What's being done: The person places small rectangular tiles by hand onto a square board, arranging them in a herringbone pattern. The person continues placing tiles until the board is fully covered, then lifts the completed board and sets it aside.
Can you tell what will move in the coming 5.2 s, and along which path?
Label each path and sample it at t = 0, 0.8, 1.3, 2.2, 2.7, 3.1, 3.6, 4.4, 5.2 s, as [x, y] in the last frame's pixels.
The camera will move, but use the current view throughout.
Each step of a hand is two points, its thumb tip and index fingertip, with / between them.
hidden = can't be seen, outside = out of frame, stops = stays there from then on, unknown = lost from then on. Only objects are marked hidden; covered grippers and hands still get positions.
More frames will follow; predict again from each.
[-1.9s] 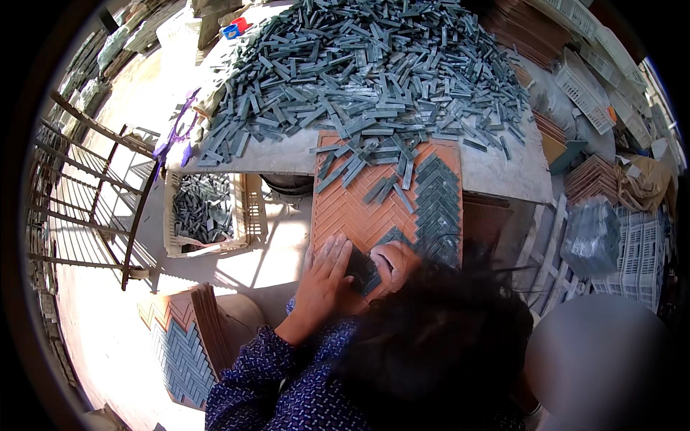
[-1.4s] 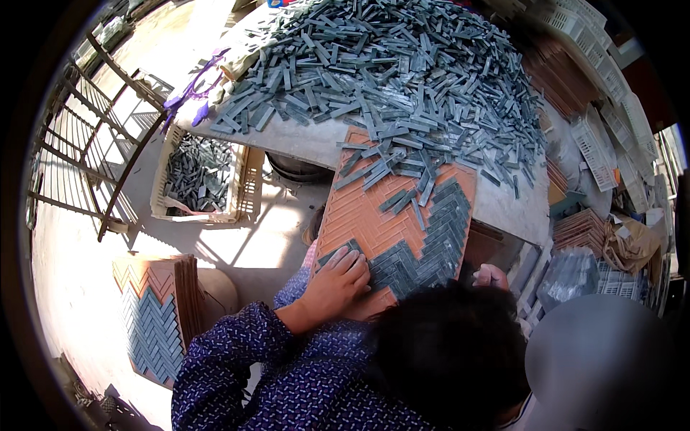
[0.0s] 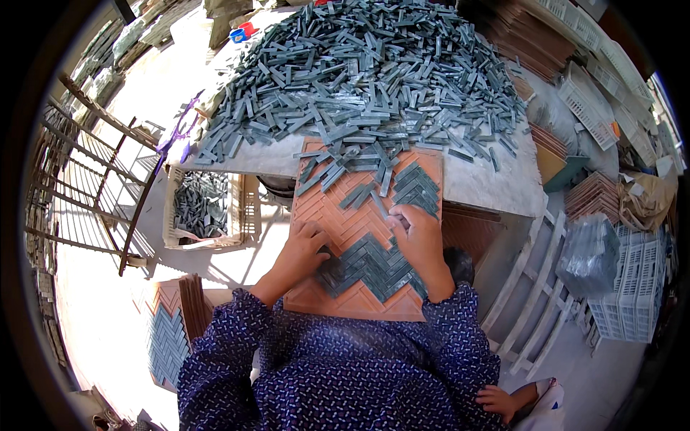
gray-green rectangular tile: [379, 204] [371, 231] [363, 236] [359, 250] hidden hidden hidden hidden hidden
gray-green rectangular tile: [351, 196] [351, 196] [351, 196] [351, 196] [351, 196] [341, 217] [328, 229] [316, 236] [316, 236]
gray-green rectangular tile: [364, 195] [364, 195] [364, 195] [364, 195] [364, 195] [364, 195] [364, 195] [373, 207] [334, 244]
left hand: [325, 259]/[328, 244] [327, 258]/[333, 248] [332, 257]/[333, 248] [305, 257]/[305, 244] [307, 256]/[312, 249] [294, 258]/[295, 248] [302, 260]/[303, 252] [304, 244]/[304, 240] [305, 246]/[304, 242]
right hand: [391, 220]/[395, 214] [381, 243]/[380, 230] [374, 252]/[373, 238] [360, 267]/[360, 261] [360, 236]/[359, 229] [347, 222]/[341, 210] [344, 235]/[339, 223] [365, 215]/[376, 197] [336, 254]/[340, 241]

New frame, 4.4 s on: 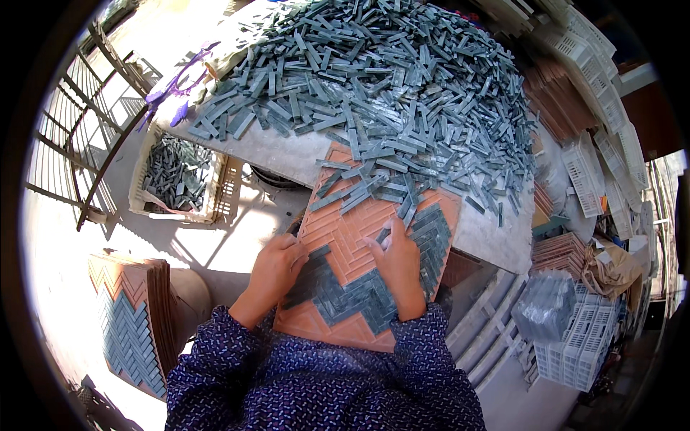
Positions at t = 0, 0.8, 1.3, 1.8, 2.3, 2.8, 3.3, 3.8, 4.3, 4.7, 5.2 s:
gray-green rectangular tile: [383, 236] [337, 268] hidden hidden hidden hidden hidden hidden hidden hidden hidden
gray-green rectangular tile: [410, 215] [410, 215] [406, 219] [379, 246] [339, 258] hidden hidden hidden hidden hidden hidden
gray-green rectangular tile: [330, 199] [330, 199] [330, 199] [330, 199] [330, 199] [320, 209] [314, 246] [316, 243] [316, 249] stops
left hand: [302, 258]/[304, 254] [302, 260]/[302, 255] [321, 264]/[324, 260] [320, 263]/[320, 260] [316, 253]/[318, 247] [304, 220]/[304, 206] [297, 255]/[298, 244] [292, 248]/[294, 242] [278, 220]/[279, 214] [277, 235]/[279, 232] [267, 245]/[273, 242]
right hand: [371, 240]/[388, 226] [336, 276]/[343, 264] [394, 238]/[405, 231] [378, 254]/[383, 241] [345, 264]/[343, 255] [361, 284]/[365, 271] [379, 284]/[384, 273] [383, 284]/[387, 273] [384, 284]/[388, 274] [367, 276]/[366, 260] [344, 249]/[337, 234]

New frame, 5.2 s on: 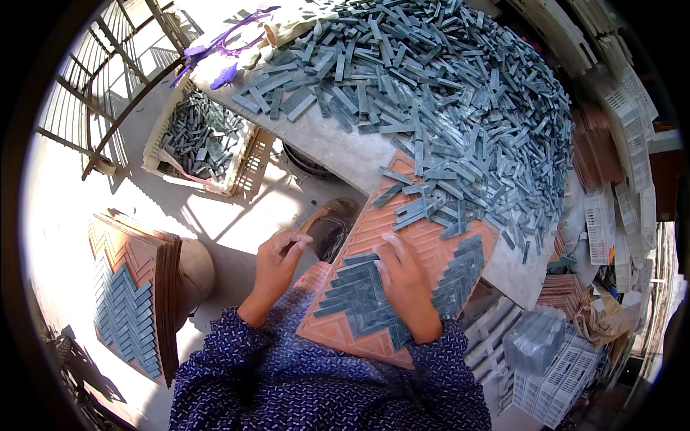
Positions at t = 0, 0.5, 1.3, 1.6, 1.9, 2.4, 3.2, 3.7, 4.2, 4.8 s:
gray-green rectangular tile: [410, 220] [366, 285] [371, 295] [372, 295] [370, 293] [366, 294] hidden hidden hidden hidden
gray-green rectangular tile: [387, 195] [387, 195] [387, 195] [387, 195] [387, 195] [387, 195] [384, 195] [355, 256] hidden hidden
gray-green rectangular tile: hidden hidden hidden hidden hidden hidden [404, 217] [404, 217] [404, 217] [389, 246]
left hand: [302, 243]/[308, 240] [347, 294]/[350, 279] [352, 298]/[361, 293] [352, 302]/[358, 287] [352, 301]/[358, 285] [348, 295]/[351, 281] [367, 199]/[366, 187] [329, 254]/[330, 248] [377, 222]/[373, 210] [384, 212]/[386, 196]
right hand: [384, 264]/[382, 247] [384, 288]/[386, 283] [395, 289]/[386, 283] [379, 295]/[382, 285] [388, 295]/[384, 281] [389, 299]/[385, 281] [408, 308]/[407, 297] [420, 307]/[419, 297] [421, 240]/[430, 223] [388, 258]/[399, 244]

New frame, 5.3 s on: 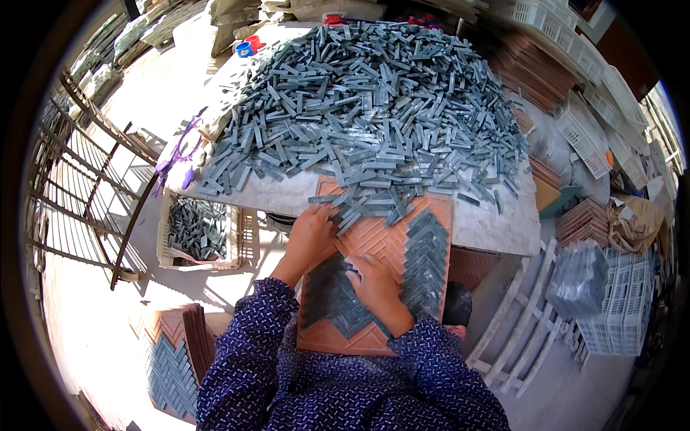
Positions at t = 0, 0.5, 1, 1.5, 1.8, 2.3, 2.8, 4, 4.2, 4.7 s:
gray-green rectangular tile: [334, 213] [336, 215] [313, 264] [315, 259] [314, 259] [319, 259] [335, 257] [325, 258] [325, 258] hidden
gray-green rectangular tile: hidden [352, 220] [355, 262] [339, 251] [338, 251] [345, 253] [358, 263] hidden hidden hidden
left hand: [333, 225]/[335, 210] [333, 222]/[333, 212] [307, 275]/[304, 266] [305, 265]/[304, 259] [307, 267]/[305, 261] [312, 269]/[310, 262] [323, 267]/[323, 259] [315, 276]/[315, 264] [312, 278]/[311, 268] [338, 301]/[329, 262]
right hand: [351, 273]/[350, 259] [359, 225]/[362, 212] [355, 269]/[358, 256] [344, 257]/[344, 245] [344, 261]/[347, 249] [349, 265]/[351, 253] [359, 269]/[360, 255] [351, 290]/[351, 282] [362, 298]/[363, 287] [410, 310]/[413, 298]

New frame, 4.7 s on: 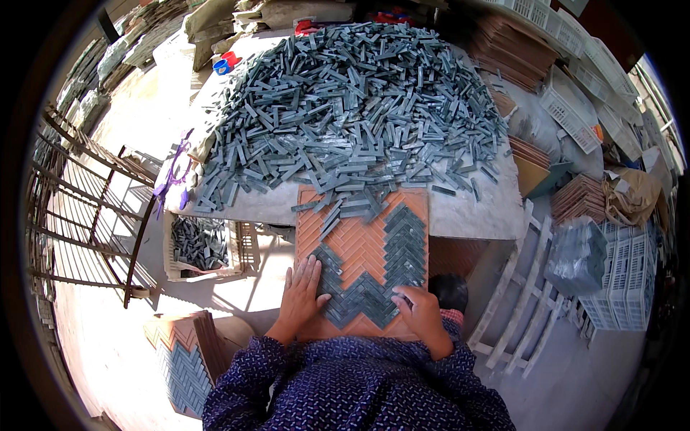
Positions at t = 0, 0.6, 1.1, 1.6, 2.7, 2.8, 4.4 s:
gray-green rectangular tile: [329, 228] [327, 224] [333, 278] [318, 281] [338, 275] [336, 276] [352, 258]
gray-green rectangular tile: [373, 213] [372, 211] [357, 278] [356, 275] [357, 265] [357, 265] hidden
left hand: [330, 296]/[317, 262] [322, 234]/[317, 223] [320, 281]/[317, 275] [315, 287]/[311, 281] [336, 279]/[336, 268] [332, 281]/[331, 271] [349, 266]/[349, 256]
right hand: [393, 300]/[395, 289] [365, 225]/[377, 221] [365, 284]/[367, 276] [365, 274]/[360, 267] [364, 263]/[360, 255] [365, 263]/[361, 256] [366, 257]/[361, 248]

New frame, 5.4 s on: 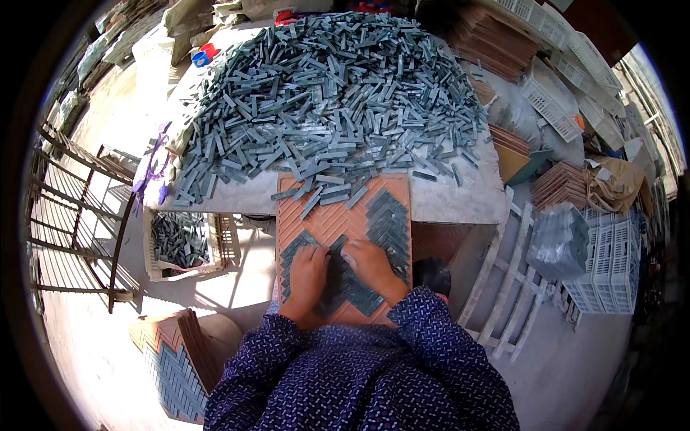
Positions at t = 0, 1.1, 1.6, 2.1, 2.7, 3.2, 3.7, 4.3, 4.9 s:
gray-green rectangular tile: [356, 197] [360, 235] [360, 258] hidden hidden hidden hidden hidden hidden
gray-green rectangular tile: hidden hidden hidden hidden [383, 178] [374, 222] [359, 245] [363, 251] hidden
left hand: [326, 259]/[326, 253] [347, 291]/[334, 253] [346, 288]/[334, 252] [358, 294]/[352, 257] unknown
right hand: [345, 257]/[346, 254] [361, 238]/[365, 217] [361, 261]/[361, 252] [366, 231]/[368, 223] [368, 205]/[375, 189] [391, 232]/[378, 204] [364, 257]/[354, 225] [367, 256]/[361, 246] [344, 198]/[343, 188]

